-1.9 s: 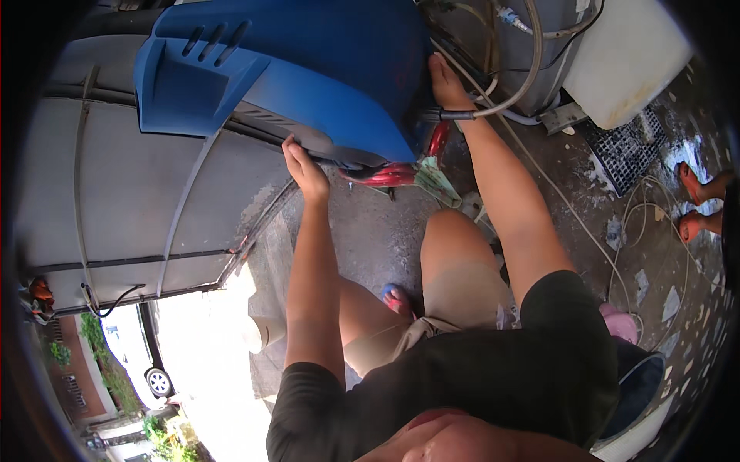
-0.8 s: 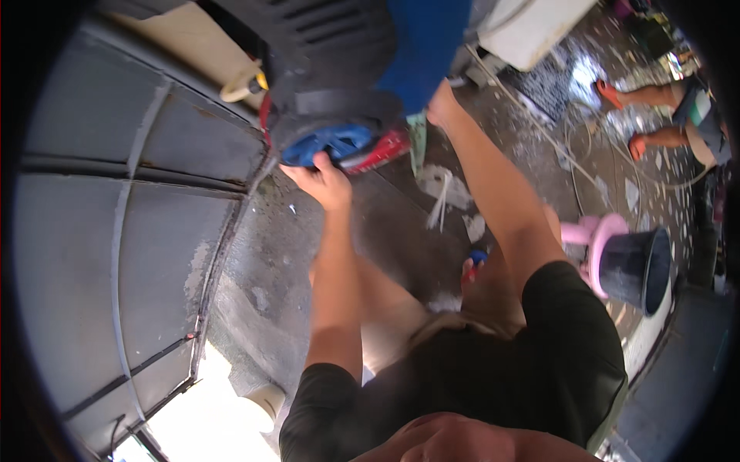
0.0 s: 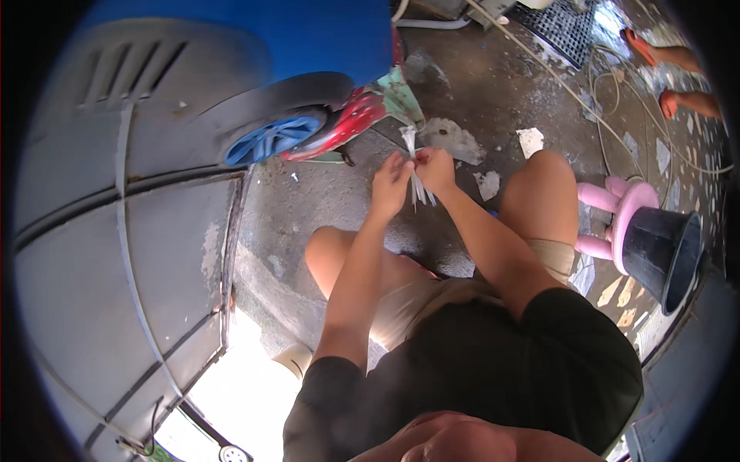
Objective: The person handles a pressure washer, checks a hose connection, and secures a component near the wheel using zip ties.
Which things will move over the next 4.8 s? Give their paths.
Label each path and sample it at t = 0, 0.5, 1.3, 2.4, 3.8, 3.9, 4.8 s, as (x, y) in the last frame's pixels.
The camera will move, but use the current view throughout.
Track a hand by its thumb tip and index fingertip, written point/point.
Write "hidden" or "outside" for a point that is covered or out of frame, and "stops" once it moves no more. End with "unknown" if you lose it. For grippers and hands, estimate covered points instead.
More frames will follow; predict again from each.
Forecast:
bundle of white zip ties: (415, 167) (391, 160) (419, 191) (426, 218) (375, 301) (379, 299) (378, 294)
white zip tie: hidden hidden hidden (327, 203) (309, 262) (317, 257) (337, 285)
white zip tie: hidden hidden (446, 157) (396, 189) (321, 274) (326, 271) (328, 278)
left hand: (406, 165)/(398, 156) (401, 170)/(401, 161) (429, 176)/(427, 171) (326, 197)/(327, 187) (312, 267)/(293, 233) (319, 264)/(303, 233) (322, 277)/(328, 262)
right hand: (419, 162)/(423, 159) (419, 151)/(421, 134) (470, 140)/(469, 138) (443, 187)/(450, 178) (339, 278)/(339, 282) (338, 278)/(340, 282) (348, 284)/(349, 253)

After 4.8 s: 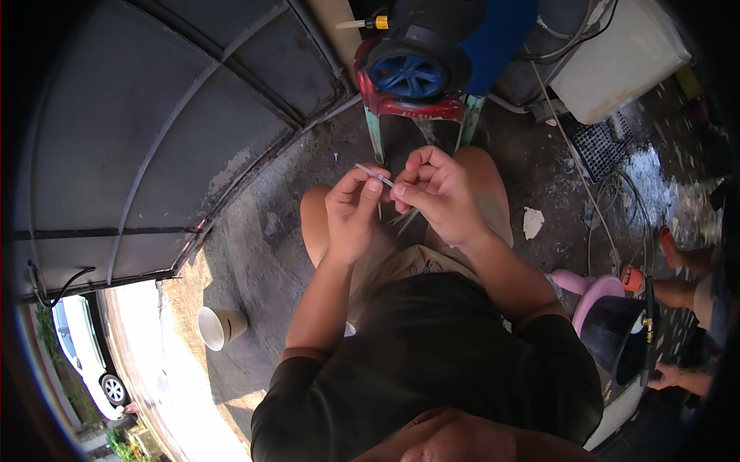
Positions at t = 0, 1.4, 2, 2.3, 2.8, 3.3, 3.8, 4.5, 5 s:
bundle of white zip ties: (405, 219) (409, 173) stops
white zip tie: (379, 196) (447, 87) (428, 79) (437, 78) (434, 87) (426, 120) (420, 142) (430, 136) (430, 137)
white zip tie: (384, 180) (477, 125) (442, 105) (451, 111) (449, 99) (433, 134) (429, 131) (442, 126) (444, 125)
left hand: (375, 182)/(383, 176) (421, 131)/(425, 129) (404, 101)/(427, 94) (392, 101)/(420, 89) (410, 104)/(437, 95) (435, 142)/(435, 139) (417, 150)/(419, 150) (429, 145)/(430, 147) (428, 143)/(430, 146)
right hand: (398, 189)/(409, 171) (484, 112)/(490, 97) (443, 97)/(447, 85) (455, 97)/(465, 83) (442, 101)/(454, 92) (430, 134)/(436, 126) (425, 153)/(426, 150) (434, 162)/(434, 155) (433, 160)/(433, 154)

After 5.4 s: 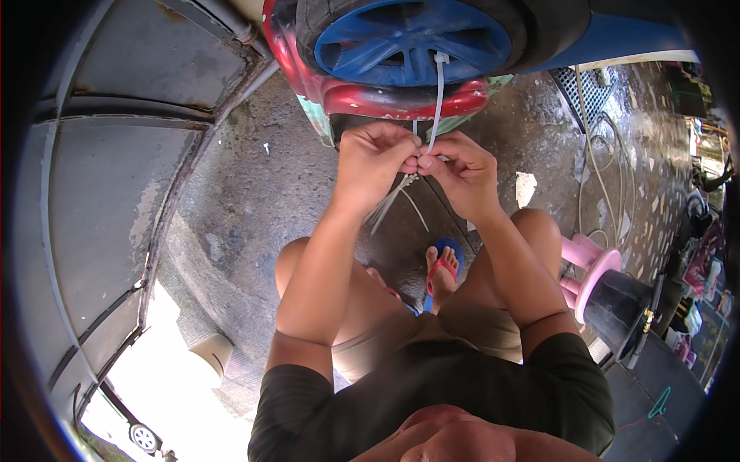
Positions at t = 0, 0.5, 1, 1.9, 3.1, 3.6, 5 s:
white zip tie: (415, 128) (414, 129) (421, 131) (433, 136) hidden hidden hidden
white zip tie: (438, 106) (433, 105) (451, 102) (456, 110) (407, 103) (380, 103) hidden
left hand: (414, 140)/(416, 140) (408, 139)/(412, 142) (431, 129)/(427, 142) (432, 156)/(442, 150) (399, 137)/(406, 133) (382, 138)/(390, 136) (166, 22)/(191, 11)
right hand: (425, 162)/(425, 153) (415, 155)/(410, 157) (428, 147)/(418, 153) (435, 169)/(427, 175) (404, 131)/(395, 136) (385, 129)/(374, 132) (418, 88)/(420, 83)

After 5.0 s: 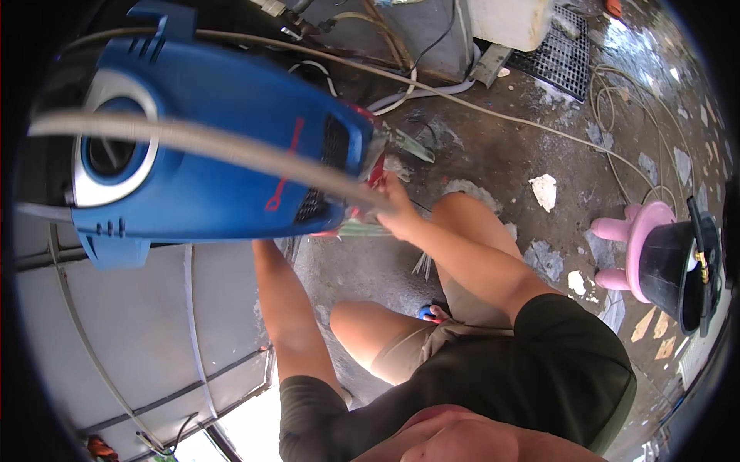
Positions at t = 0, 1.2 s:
blue and black pressure washer: (220, 144) (218, 175)
left hand: (236, 204)/(245, 192) (191, 282)/(190, 236)
right hand: (363, 184)/(370, 176) (338, 114)/(334, 125)

